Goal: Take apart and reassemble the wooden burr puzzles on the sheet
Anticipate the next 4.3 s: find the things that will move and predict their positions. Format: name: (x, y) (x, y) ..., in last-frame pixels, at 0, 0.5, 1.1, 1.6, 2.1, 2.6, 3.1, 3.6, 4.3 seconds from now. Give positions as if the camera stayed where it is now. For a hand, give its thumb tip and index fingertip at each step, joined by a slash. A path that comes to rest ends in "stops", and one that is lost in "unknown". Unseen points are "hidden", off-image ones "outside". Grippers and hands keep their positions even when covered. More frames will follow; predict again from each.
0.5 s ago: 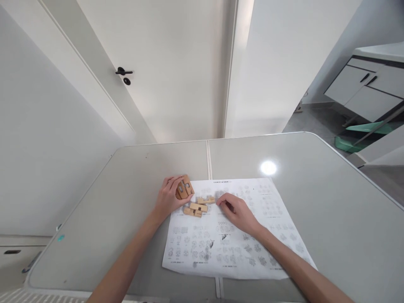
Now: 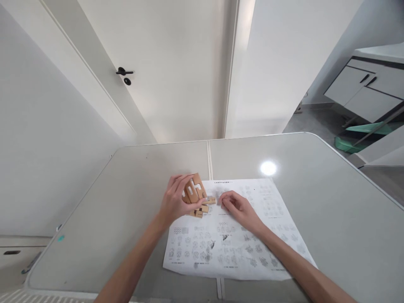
brown wooden cross puzzle: (194, 190) (234, 204) (239, 193) (239, 194) (241, 193) (243, 193) (243, 193) (235, 196) (222, 185)
pale wooden burr puzzle: (201, 208) (201, 208) (201, 208) (184, 197) (181, 196) stops
left hand: (201, 198)/(195, 177) (242, 219)/(238, 190) (236, 236)/(243, 215) (213, 206)/(215, 192) (232, 198)/(224, 207) (223, 193)/(223, 202) (209, 187)/(208, 195) (224, 198)/(222, 197) (217, 189)/(220, 197)
right hand: (225, 200)/(221, 202) (239, 187)/(227, 192) (241, 184)/(235, 179) (241, 184)/(235, 180) (240, 183)/(233, 180) (246, 179)/(239, 181) (245, 179)/(240, 182) (239, 183)/(230, 186) (241, 186)/(237, 200)

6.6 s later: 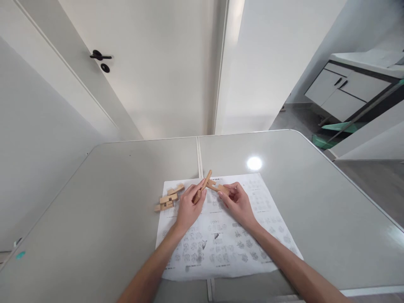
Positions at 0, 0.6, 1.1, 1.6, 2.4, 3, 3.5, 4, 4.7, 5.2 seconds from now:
left hand: (205, 190)/(206, 179) (202, 188)/(202, 177) (201, 186)/(203, 177) (204, 188)/(205, 177) (211, 198)/(215, 187) stops
right hand: (220, 192)/(225, 191) (218, 191)/(221, 189) (215, 195)/(220, 191) (215, 194)/(219, 191) (220, 190)/(221, 191) (221, 190)/(224, 192) (220, 192)/(223, 193) (220, 191)/(221, 193) (220, 191)/(217, 191) (220, 191)/(216, 191)

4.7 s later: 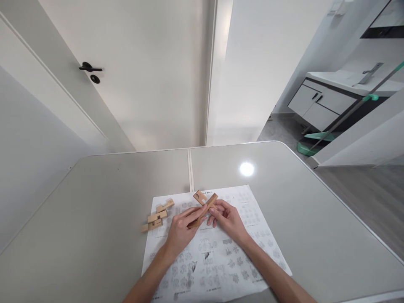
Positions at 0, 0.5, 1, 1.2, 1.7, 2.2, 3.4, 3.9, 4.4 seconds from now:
left hand: (204, 218)/(208, 206) (203, 218)/(208, 207) (203, 218)/(208, 206) (202, 216)/(203, 201) (177, 194)/(183, 198) (180, 197)/(183, 208) (202, 209)/(204, 207) (201, 209)/(199, 205) (199, 208)/(198, 207)
right hand: (212, 209)/(209, 208) (212, 209)/(208, 208) (212, 209)/(208, 208) (212, 207)/(210, 206) (210, 209)/(209, 207) (208, 211)/(207, 210) (207, 216)/(210, 221) stops

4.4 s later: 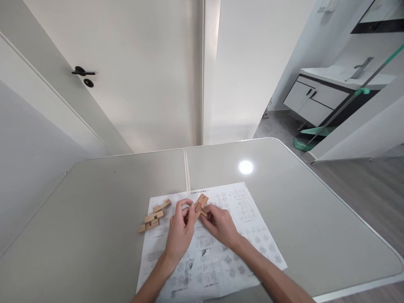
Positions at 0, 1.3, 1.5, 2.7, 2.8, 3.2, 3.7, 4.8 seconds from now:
brown wooden cross puzzle: (200, 205) (195, 206) (196, 206) (237, 182) stops
pale wooden burr puzzle: (154, 217) (154, 217) (154, 217) (154, 217) (154, 217) (154, 217) (154, 219) (168, 216)
left hand: (194, 207)/(193, 206) (188, 208)/(183, 206) (187, 207)/(182, 206) (191, 211)/(189, 209) (191, 211)/(189, 209) (193, 215)/(194, 214) (155, 227)/(149, 211) (170, 226)/(162, 216)
right hand: (203, 215)/(206, 219) (202, 217)/(204, 219) (205, 212)/(209, 216) (245, 183)/(248, 186) (246, 182)/(251, 184) (225, 198)/(226, 202) (216, 206)/(218, 214) (212, 208)/(215, 216)

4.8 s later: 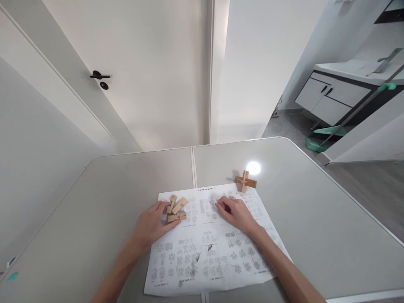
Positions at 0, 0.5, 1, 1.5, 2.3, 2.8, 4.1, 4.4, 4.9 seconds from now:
pale wooden burr puzzle: (176, 210) (199, 216) (199, 219) (200, 212) (202, 216) (202, 207) (209, 231) (210, 226) (208, 222)
left hand: (178, 219)/(171, 210) (202, 233)/(199, 217) (192, 214)/(195, 210) (191, 205)/(193, 209) (198, 211)/(202, 215) (193, 205)/(193, 206) (208, 219)/(211, 217) (212, 224)/(212, 214) (220, 242)/(211, 213)
right hand: (218, 204)/(222, 212) (217, 207)/(218, 213) (204, 232)/(201, 225) (205, 222)/(206, 216) (208, 224)/(204, 216) (213, 204)/(209, 198) (209, 222)/(213, 224) (209, 216)/(214, 220) (213, 212)/(215, 214)

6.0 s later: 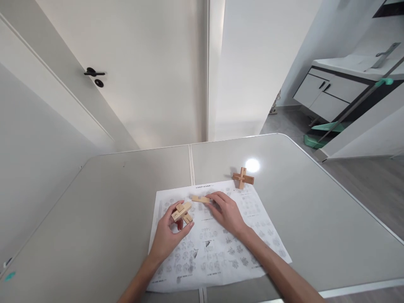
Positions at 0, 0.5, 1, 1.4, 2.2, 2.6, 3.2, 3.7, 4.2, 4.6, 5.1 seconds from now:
pale wooden burr puzzle: (182, 212) (186, 211) (192, 211) (195, 214) (197, 220) (207, 200) (226, 181) stops
left hand: (191, 221)/(185, 204) (193, 221)/(187, 201) (197, 221)/(196, 201) (200, 226)/(201, 204) (201, 232)/(204, 207) (196, 222)/(195, 198) (166, 192)/(167, 190) (163, 190)/(165, 190) (166, 192)/(168, 193) stops
right hand: (209, 203)/(205, 198) (206, 212)/(199, 209) (206, 214)/(199, 209) (206, 218)/(198, 213) (204, 213)/(206, 222) (214, 194)/(213, 208) (229, 183)/(227, 189) (221, 188)/(219, 195) (217, 191)/(217, 198) stops

